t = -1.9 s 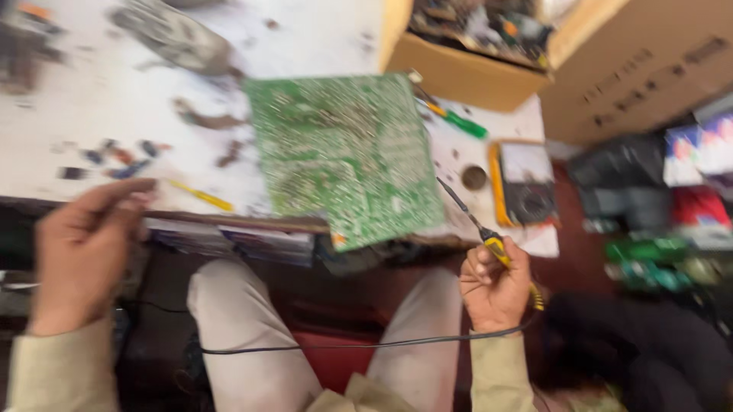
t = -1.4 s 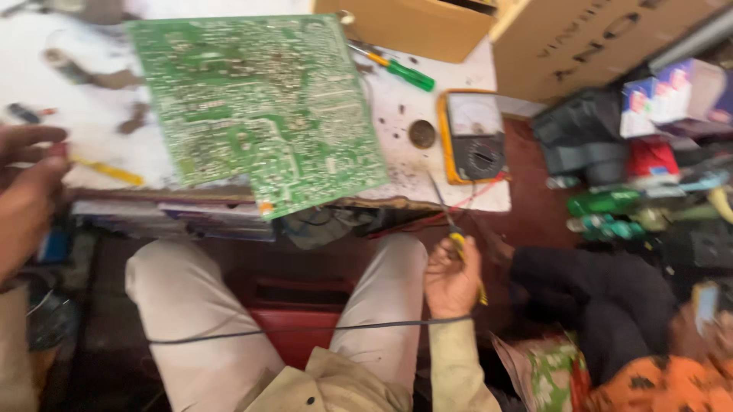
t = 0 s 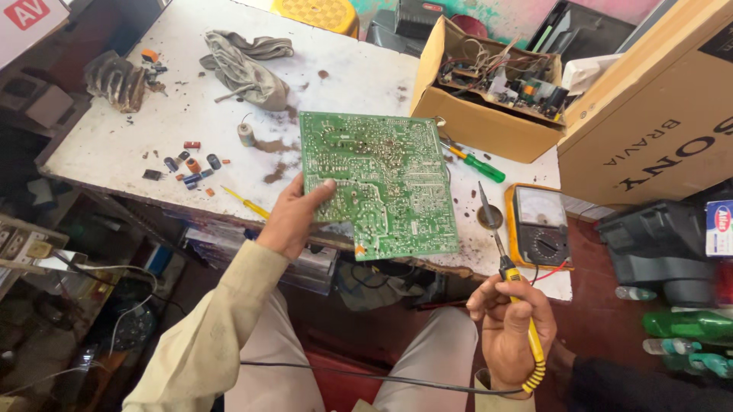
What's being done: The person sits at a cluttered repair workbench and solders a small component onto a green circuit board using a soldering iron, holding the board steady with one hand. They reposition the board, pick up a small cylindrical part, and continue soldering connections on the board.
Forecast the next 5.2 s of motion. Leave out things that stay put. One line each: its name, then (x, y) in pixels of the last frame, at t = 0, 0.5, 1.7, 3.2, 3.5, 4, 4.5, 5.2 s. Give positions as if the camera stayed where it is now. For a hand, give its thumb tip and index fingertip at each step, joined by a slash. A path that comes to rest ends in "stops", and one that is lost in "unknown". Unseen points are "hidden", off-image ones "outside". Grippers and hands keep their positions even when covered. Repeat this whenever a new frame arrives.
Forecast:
yellow soldering iron: (511, 275) (558, 274) (531, 200) (477, 191) (445, 185) (402, 200) (489, 247) (570, 280)
large green circuit board: (376, 181) (379, 157) (459, 163) (404, 150) (368, 149) (347, 161) (372, 164) (372, 164)
small green circuit board: hidden hidden (335, 161) (357, 262) (348, 262) (354, 264) (372, 260) (383, 258)
left hand: (330, 182)/(334, 165) (385, 141)/(381, 104) (326, 159)/(323, 119) (362, 286)/(335, 251) (353, 278)/(328, 249) (345, 275)/(338, 252) (348, 271)/(354, 260) (362, 269)/(364, 258)
right hand: (524, 316)/(505, 288) (549, 304)/(548, 284) (476, 223)/(522, 208) (441, 199)/(460, 198) (419, 192)/(424, 195) (386, 215)/(389, 208) (495, 275)/(495, 240) (574, 288)/(573, 281)

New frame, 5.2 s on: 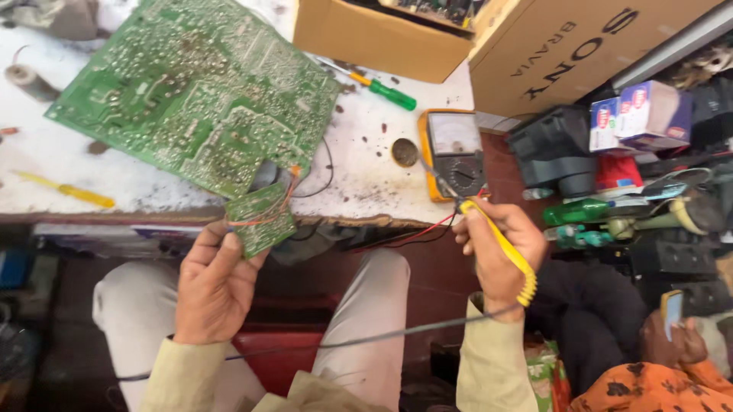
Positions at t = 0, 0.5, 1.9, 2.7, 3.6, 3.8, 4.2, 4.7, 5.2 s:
yellow soldering iron: (470, 208) (450, 183) (343, 268) (338, 265) (342, 268) (341, 268) (347, 276) (391, 260) (345, 269)
right hand: (474, 216)/(473, 208) (455, 176)/(452, 185) (364, 258)/(345, 257) (354, 254)/(336, 253) (356, 263)/(344, 261) (356, 264)/(343, 261) (366, 273)/(354, 270) (410, 256)/(394, 254) (360, 261)/(346, 260)

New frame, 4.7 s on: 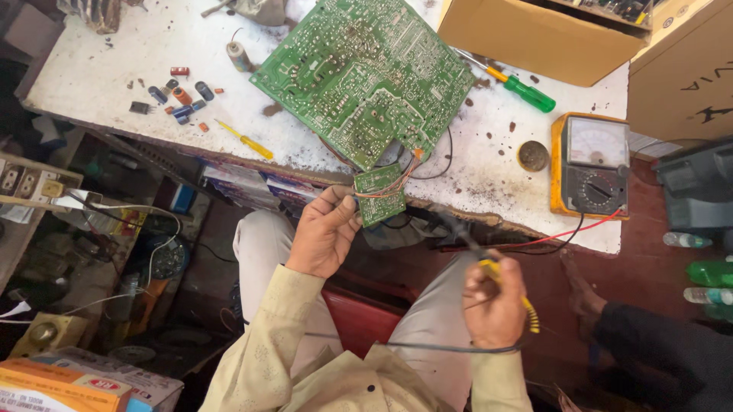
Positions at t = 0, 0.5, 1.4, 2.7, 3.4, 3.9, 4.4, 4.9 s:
yellow soldering iron: (488, 264) (441, 260) (432, 256) (440, 261) (515, 258) (532, 249) (536, 249) (547, 248)
small blue capacitor: hidden hidden hidden (356, 202) (346, 202) (169, 122) (167, 113) (165, 116)
left hand: (350, 198)/(351, 192) (350, 197)/(353, 196) (350, 195)/(350, 199) (340, 196)/(349, 193) (331, 201)/(333, 199) (165, 125)/(154, 118) (160, 118)/(144, 111) (300, 216)/(297, 207)
right hand: (510, 265)/(493, 259) (457, 255)/(443, 252) (449, 250)/(434, 245) (457, 257)/(442, 253) (538, 262)/(518, 262) (557, 250)/(530, 253) (558, 258)/(532, 259) (556, 236)/(545, 255)

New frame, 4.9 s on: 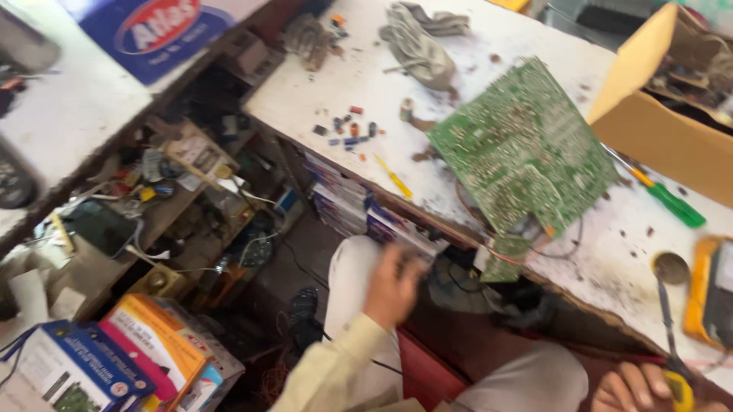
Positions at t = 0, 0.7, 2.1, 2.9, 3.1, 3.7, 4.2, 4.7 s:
yellow soldering iron: (679, 385) (669, 407) (685, 407) hidden hidden outside outside outside
small green circuit board: (504, 260) (493, 264) (495, 273) (514, 268) (519, 266) (519, 262) (534, 264) (532, 265)
left hand: (417, 262)/(415, 253) (486, 295)/(478, 276) (505, 307)/(473, 267) (484, 276)/(506, 266) (489, 272)/(516, 260) (490, 275)/(489, 240) (504, 291)/(514, 245) (512, 291)/(525, 238)
right hand: (692, 375)/(677, 392) outside outside/(706, 410) unknown

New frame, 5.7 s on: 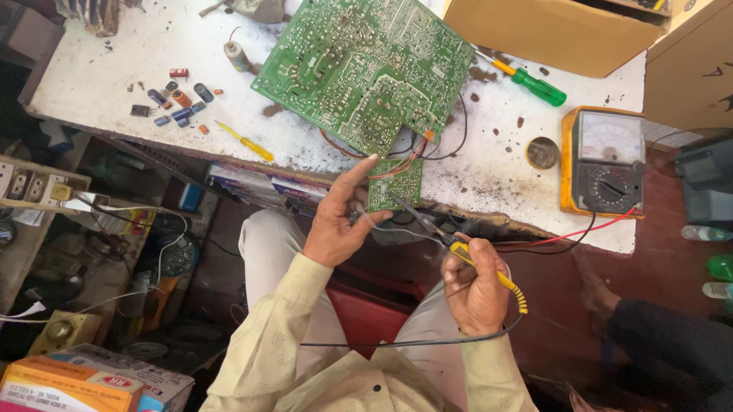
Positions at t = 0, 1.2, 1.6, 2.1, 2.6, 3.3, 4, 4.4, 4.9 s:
yellow soldering iron: (459, 248) (513, 270) (457, 252) (451, 251) (447, 253) (511, 260) (450, 251) (444, 253) (517, 274)
right hand: (478, 244)/(461, 239) (528, 262)/(509, 258) (474, 252)/(460, 244) (467, 247)/(452, 240) (463, 249)/(447, 248) (533, 258)/(515, 267) (468, 249)/(453, 242) (460, 248)/(448, 251) (530, 268)/(512, 265)

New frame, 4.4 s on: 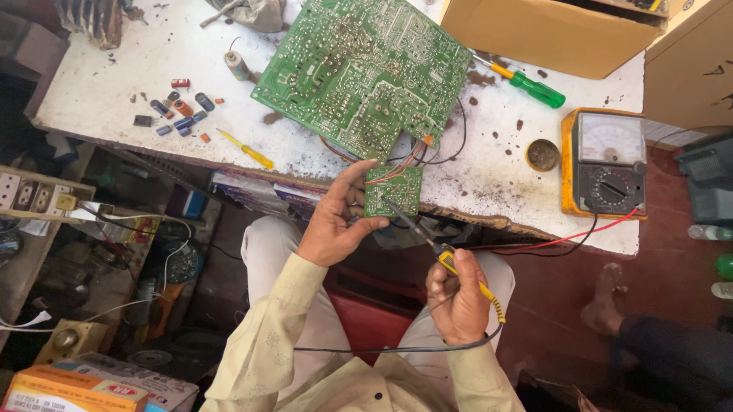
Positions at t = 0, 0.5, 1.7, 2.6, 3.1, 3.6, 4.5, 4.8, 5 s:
yellow soldering iron: (448, 259) (522, 279) (555, 267) (491, 267) (451, 254) (455, 269) (561, 296) (537, 277) (533, 270)
solder wire spool: (237, 65) (237, 65) hidden (363, 258) (389, 288) (394, 290) (459, 234) stops
left hand: (384, 225)/(373, 163) (384, 226)/(372, 163) (242, 54)/(221, 40) (364, 262)/(357, 237) (399, 311)/(387, 275) (405, 307)/(401, 279) (464, 236)/(454, 227) stops
right hand: (464, 253)/(451, 256) (535, 273)/(517, 270) (586, 254)/(539, 278) (495, 297)/(482, 274) (417, 279)/(427, 268) (430, 288)/(436, 281) (574, 309)/(575, 288) (549, 285)/(547, 268) (546, 278)/(543, 263)

